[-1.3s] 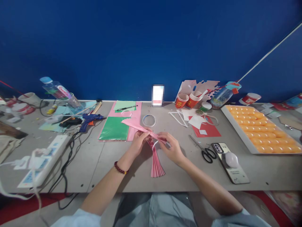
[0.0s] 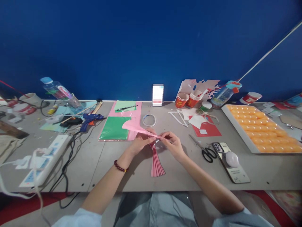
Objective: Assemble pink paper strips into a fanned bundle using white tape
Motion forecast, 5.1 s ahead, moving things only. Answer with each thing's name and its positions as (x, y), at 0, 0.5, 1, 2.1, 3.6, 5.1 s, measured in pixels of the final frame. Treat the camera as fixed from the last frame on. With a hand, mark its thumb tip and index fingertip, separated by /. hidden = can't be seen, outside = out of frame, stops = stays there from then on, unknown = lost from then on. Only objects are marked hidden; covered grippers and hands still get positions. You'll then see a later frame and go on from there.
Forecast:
left hand: (155, 138)/(155, 136) (156, 141)/(154, 138) (150, 133)/(148, 137) (150, 130)/(147, 135) (126, 123)/(127, 126) (150, 134)/(151, 126)
right hand: (162, 138)/(162, 139) (162, 137)/(163, 139) (159, 146)/(160, 138) (158, 142)/(155, 139) (158, 143)/(157, 145) (166, 138)/(161, 135)

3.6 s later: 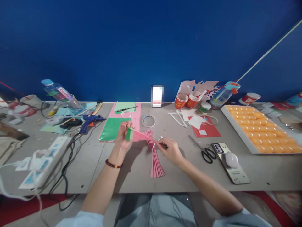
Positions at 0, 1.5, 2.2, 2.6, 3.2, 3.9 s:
pleated pink paper with green ends: (148, 137) (152, 132) (152, 132) (152, 134) (155, 141) (161, 148)
left hand: (126, 124)/(127, 127) (150, 135)/(150, 127) (146, 132)/(146, 127) (144, 132)/(144, 126) (150, 134)/(150, 133) (154, 135)/(154, 133)
right hand: (158, 144)/(157, 146) (166, 139)/(161, 136) (168, 137)/(162, 134) (167, 138)/(162, 137) (161, 140)/(159, 140) (157, 143)/(158, 145)

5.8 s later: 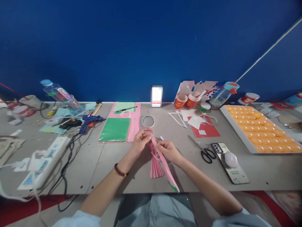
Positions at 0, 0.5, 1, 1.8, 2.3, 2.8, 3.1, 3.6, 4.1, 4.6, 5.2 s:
pleated pink paper with green ends: (162, 158) (157, 150) (155, 147) (154, 142) (154, 141) (152, 139) (149, 135) (150, 134) (148, 132) stops
left hand: (153, 136)/(152, 132) (146, 129)/(144, 126) (143, 127)/(141, 124) (153, 135)/(151, 137) (152, 135)/(151, 136) (154, 138)/(153, 137) (151, 134)/(149, 134) (156, 139)/(155, 138) (152, 134)/(150, 134) (150, 133)/(149, 134) (147, 130)/(151, 131)
right hand: (155, 144)/(159, 153) (154, 145)/(152, 153) (153, 147)/(150, 152) (156, 142)/(152, 148) (155, 144)/(152, 148) (154, 146)/(152, 149) (155, 144)/(151, 147) (156, 143)/(153, 148) (159, 140)/(153, 141) stops

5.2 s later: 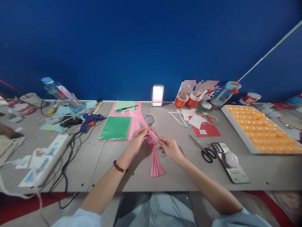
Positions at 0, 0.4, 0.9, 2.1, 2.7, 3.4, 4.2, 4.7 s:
pleated pink paper with green ends: (149, 131) (149, 131) (149, 131) (154, 137) (153, 138) (152, 140) (155, 137) (154, 137)
left hand: (148, 129)/(152, 130) (149, 129)/(152, 130) (148, 129)/(152, 129) (156, 136)/(158, 135) (152, 132)/(154, 134) (143, 126)/(145, 126) (155, 137)/(157, 133) (154, 134)/(151, 135)
right hand: (158, 140)/(153, 139) (158, 140)/(154, 141) (156, 141)/(151, 141) (156, 142)/(154, 146) (155, 142)/(154, 147) (154, 144)/(153, 148) (158, 141)/(155, 144) (156, 144)/(155, 143)

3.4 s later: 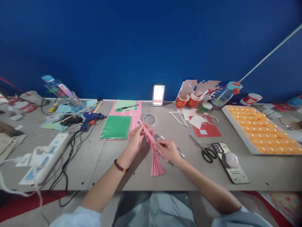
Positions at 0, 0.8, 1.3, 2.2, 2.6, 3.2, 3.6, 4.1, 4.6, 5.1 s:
pleated pink paper with green ends: (152, 139) (156, 136) (154, 136) (151, 136) (152, 138) (150, 141) (151, 141) (150, 140) (147, 137) (161, 136)
left hand: (143, 125)/(146, 126) (156, 137)/(157, 132) (154, 134)/(152, 134) (150, 130)/(146, 125) (151, 131)/(148, 128) (143, 125)/(141, 125) (141, 123)/(142, 122) (139, 122)/(137, 121) (134, 120)/(132, 120) (144, 126)/(141, 125)
right hand: (155, 143)/(153, 147) (158, 140)/(155, 144) (156, 143)/(155, 143) (154, 147)/(152, 141) (153, 147)/(153, 150) (153, 150)/(153, 153) (153, 150)/(153, 152) (153, 151)/(151, 149) (156, 148)/(152, 141) (176, 142)/(170, 142)

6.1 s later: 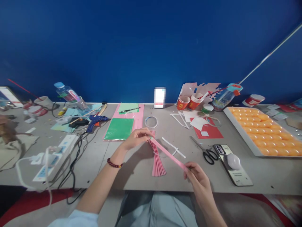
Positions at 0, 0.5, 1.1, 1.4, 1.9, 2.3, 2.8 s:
pleated pink paper with green ends: (168, 154) (166, 154) (153, 161) (167, 161) (165, 148) (167, 156) (154, 157)
left hand: (151, 138)/(154, 138) (148, 139)/(149, 140) (135, 152)/(135, 153) (147, 170)/(146, 173) (168, 175)/(170, 174) (167, 184)/(169, 183) (136, 178)/(136, 175)
right hand: (186, 168)/(185, 166) (182, 171)/(181, 165) (175, 173)/(171, 171) (189, 149)/(188, 143) (161, 132)/(159, 130) (162, 134)/(159, 132) (171, 142)/(167, 140)

